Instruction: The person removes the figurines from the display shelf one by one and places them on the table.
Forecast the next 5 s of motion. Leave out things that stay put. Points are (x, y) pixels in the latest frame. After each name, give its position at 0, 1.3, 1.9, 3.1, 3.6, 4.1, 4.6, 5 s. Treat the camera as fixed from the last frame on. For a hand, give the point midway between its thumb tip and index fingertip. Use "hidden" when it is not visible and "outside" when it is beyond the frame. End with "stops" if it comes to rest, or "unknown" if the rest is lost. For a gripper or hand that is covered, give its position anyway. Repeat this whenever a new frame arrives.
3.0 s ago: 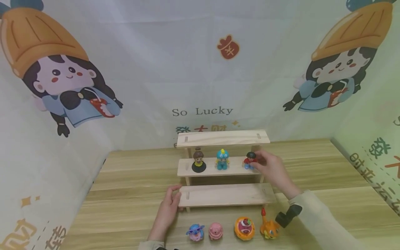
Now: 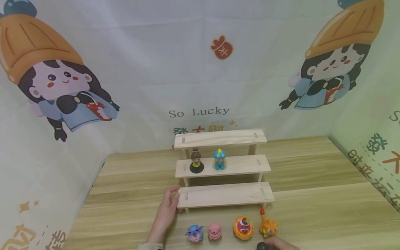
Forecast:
right hand: (250, 241) (268, 247) (259, 218) (239, 163) (223, 154) (214, 154) stops

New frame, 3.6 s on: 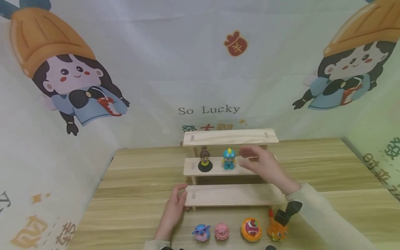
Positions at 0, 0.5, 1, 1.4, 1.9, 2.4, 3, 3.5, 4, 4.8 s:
teal figurine with yellow crest: (229, 159) (229, 159) (229, 160) (232, 161) (235, 176) (237, 197) (240, 232) (237, 245) (236, 248) (239, 248)
right hand: (232, 154) (223, 153) (222, 153) (225, 154) (227, 168) (228, 190) (230, 224) (225, 236) (223, 242) (223, 241)

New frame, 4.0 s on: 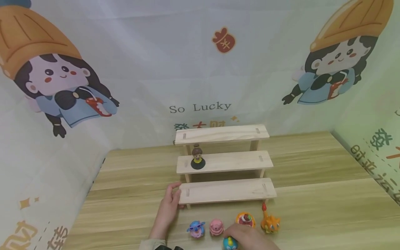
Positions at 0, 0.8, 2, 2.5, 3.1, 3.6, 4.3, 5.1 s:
right hand: (217, 238) (217, 237) (222, 222) (224, 195) (216, 165) (202, 150) (190, 149) (189, 153)

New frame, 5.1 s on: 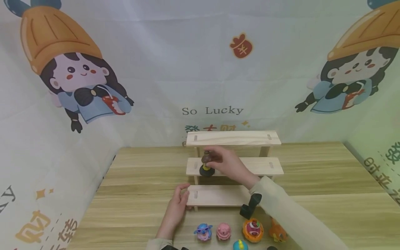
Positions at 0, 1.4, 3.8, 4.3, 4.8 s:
girl figurine in yellow dress on black base: (207, 165) (208, 206) hidden hidden hidden
right hand: (200, 155) (200, 192) unknown

